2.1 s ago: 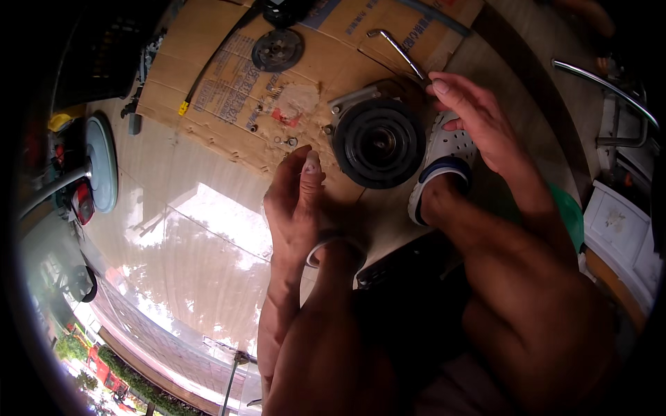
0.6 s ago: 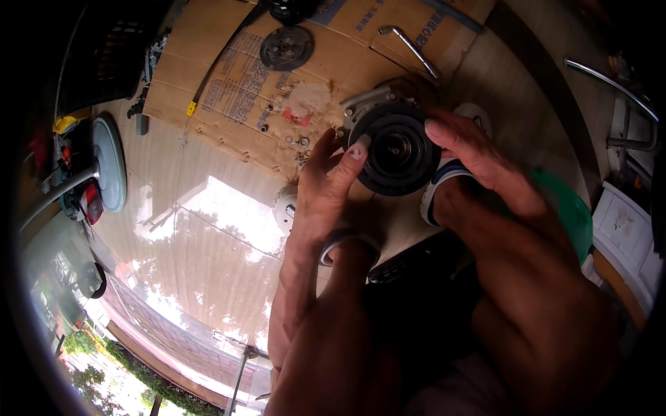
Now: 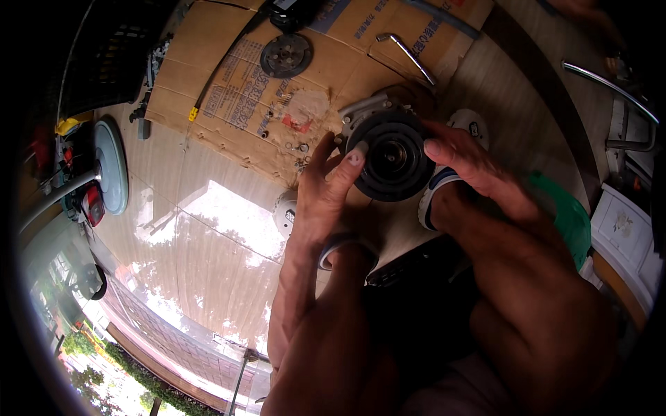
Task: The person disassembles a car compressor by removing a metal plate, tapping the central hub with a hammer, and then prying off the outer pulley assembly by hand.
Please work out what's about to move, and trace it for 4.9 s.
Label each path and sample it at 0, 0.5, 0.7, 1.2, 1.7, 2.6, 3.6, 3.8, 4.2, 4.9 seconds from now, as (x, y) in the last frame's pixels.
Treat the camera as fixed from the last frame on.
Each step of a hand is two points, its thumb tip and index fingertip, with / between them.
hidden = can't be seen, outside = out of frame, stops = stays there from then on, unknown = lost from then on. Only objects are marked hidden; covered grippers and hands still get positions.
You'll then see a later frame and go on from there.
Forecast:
left hand: (360, 153)/(331, 138) (363, 150)/(331, 132) (366, 149)/(333, 132) (361, 151)/(330, 133) (362, 151)/(329, 133) (363, 150)/(332, 130) (362, 150)/(331, 125) stops

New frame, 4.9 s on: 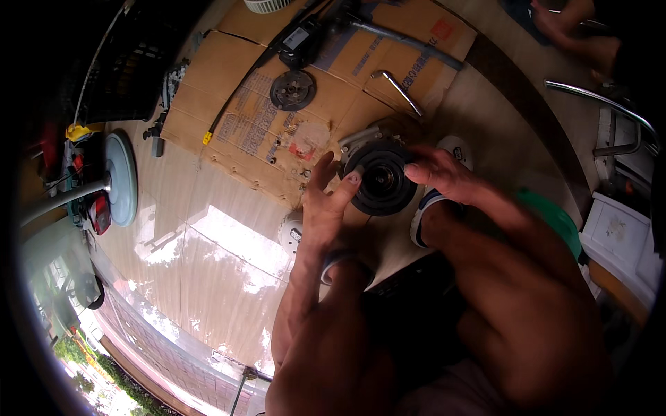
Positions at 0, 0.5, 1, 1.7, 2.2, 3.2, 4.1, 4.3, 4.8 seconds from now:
left hand: (354, 175)/(329, 154) (375, 196)/(331, 161) (373, 200)/(328, 164) (340, 207)/(309, 170) (241, 141)/(199, 76) (285, 216)/(281, 201) (248, 191)/(249, 180) (254, 194)/(251, 167) (248, 191)/(250, 166)
right hand: (410, 167)/(395, 156) (409, 154)/(398, 127) (376, 139)/(371, 129) (412, 163)/(412, 110) (398, 188)/(378, 117) (396, 197)/(349, 135) (399, 191)/(347, 145) (400, 188)/(350, 143) (397, 198)/(348, 149)

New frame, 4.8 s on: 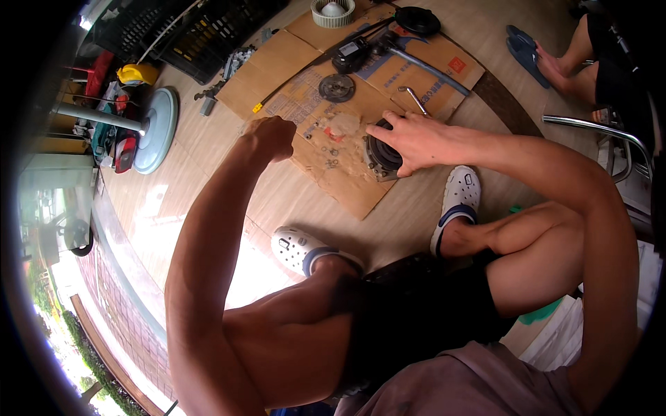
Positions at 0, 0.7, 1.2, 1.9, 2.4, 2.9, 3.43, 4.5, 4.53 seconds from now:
round metal clutch plate: (337, 88) (337, 88) (337, 88) (337, 88) (337, 88) (337, 88) (337, 84) (357, 81) (362, 76)
left hand: (281, 148)/(287, 133) (290, 153)/(296, 135) (282, 152)/(287, 134) (292, 165)/(295, 148) (290, 148)/(292, 134) (279, 186)/(282, 175) (292, 174)/(295, 167) (283, 163)/(287, 150) (284, 160)/(288, 147)
right hand: (407, 173)/(373, 128) (408, 170)/(374, 125) (408, 168)/(377, 125) (390, 166)/(372, 114) (405, 105)/(394, 84) (348, 121)/(349, 83) (336, 111)/(341, 77) (363, 107)/(365, 77) (368, 104)/(371, 74)

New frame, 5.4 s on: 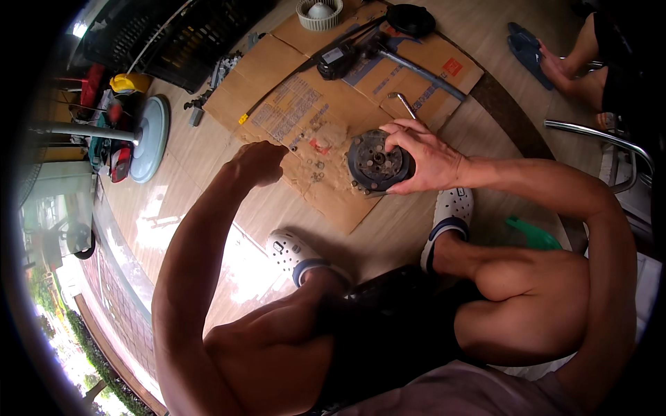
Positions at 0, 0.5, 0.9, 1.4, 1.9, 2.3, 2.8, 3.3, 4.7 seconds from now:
left hand: (279, 170)/(284, 151) (271, 176)/(278, 156) (275, 174)/(282, 155) (274, 168)/(283, 155) (276, 151)/(286, 134) (262, 158)/(271, 147) (260, 163)/(272, 142) (286, 175)/(297, 152) (282, 181)/(289, 159)
right hand: (398, 187)/(392, 147) (400, 188)/(396, 151) (398, 187)/(394, 151) (398, 186)/(382, 131) (403, 189)/(360, 150) (402, 185)/(365, 134) (384, 191)/(370, 130) (409, 175)/(357, 142) (394, 184)/(375, 133)

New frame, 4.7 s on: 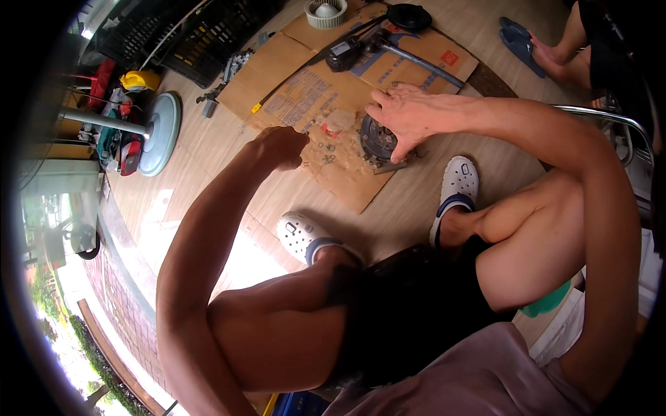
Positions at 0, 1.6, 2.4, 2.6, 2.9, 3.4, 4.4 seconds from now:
round metal clutch plate: (385, 136) (376, 109) (402, 74) (379, 81) (356, 93) (365, 91) (362, 92)
left hand: (293, 161)/(300, 142) (307, 137)/(317, 119) (289, 141)/(295, 135) (288, 145)/(291, 133) (329, 167)/(321, 158) (361, 145)/(354, 143) (372, 116)/(367, 121)
right hand: (401, 157)/(381, 112) (387, 135)/(366, 84) (410, 97)/(396, 56) (383, 101)/(374, 66) (361, 111)/(348, 76) (360, 98)/(368, 72) (409, 107)/(399, 117)

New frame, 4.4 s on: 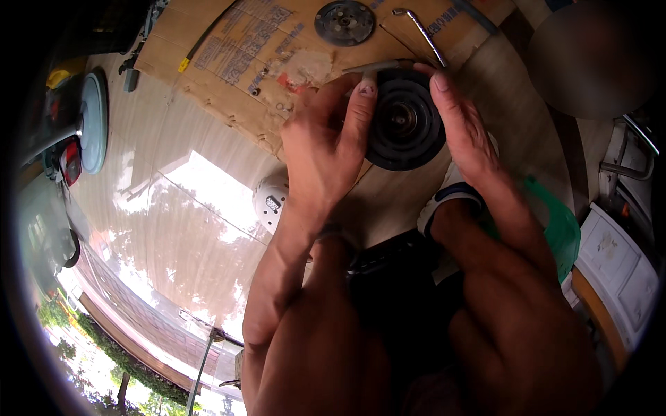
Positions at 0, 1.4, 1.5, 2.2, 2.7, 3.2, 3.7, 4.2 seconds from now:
left hand: (368, 85)/(356, 84) (340, 41)/(360, 63) (335, 43)/(361, 65) (336, 39)/(336, 56) (328, 48)/(332, 58) (327, 48)/(336, 59) (327, 48)/(327, 61) (324, 50)/(324, 60)
right hand: (437, 72)/(410, 75) (427, 37)/(405, 64) (425, 38)/(404, 65) (425, 35)/(398, 65) (419, 36)/(396, 64) (425, 37)/(403, 69) stops

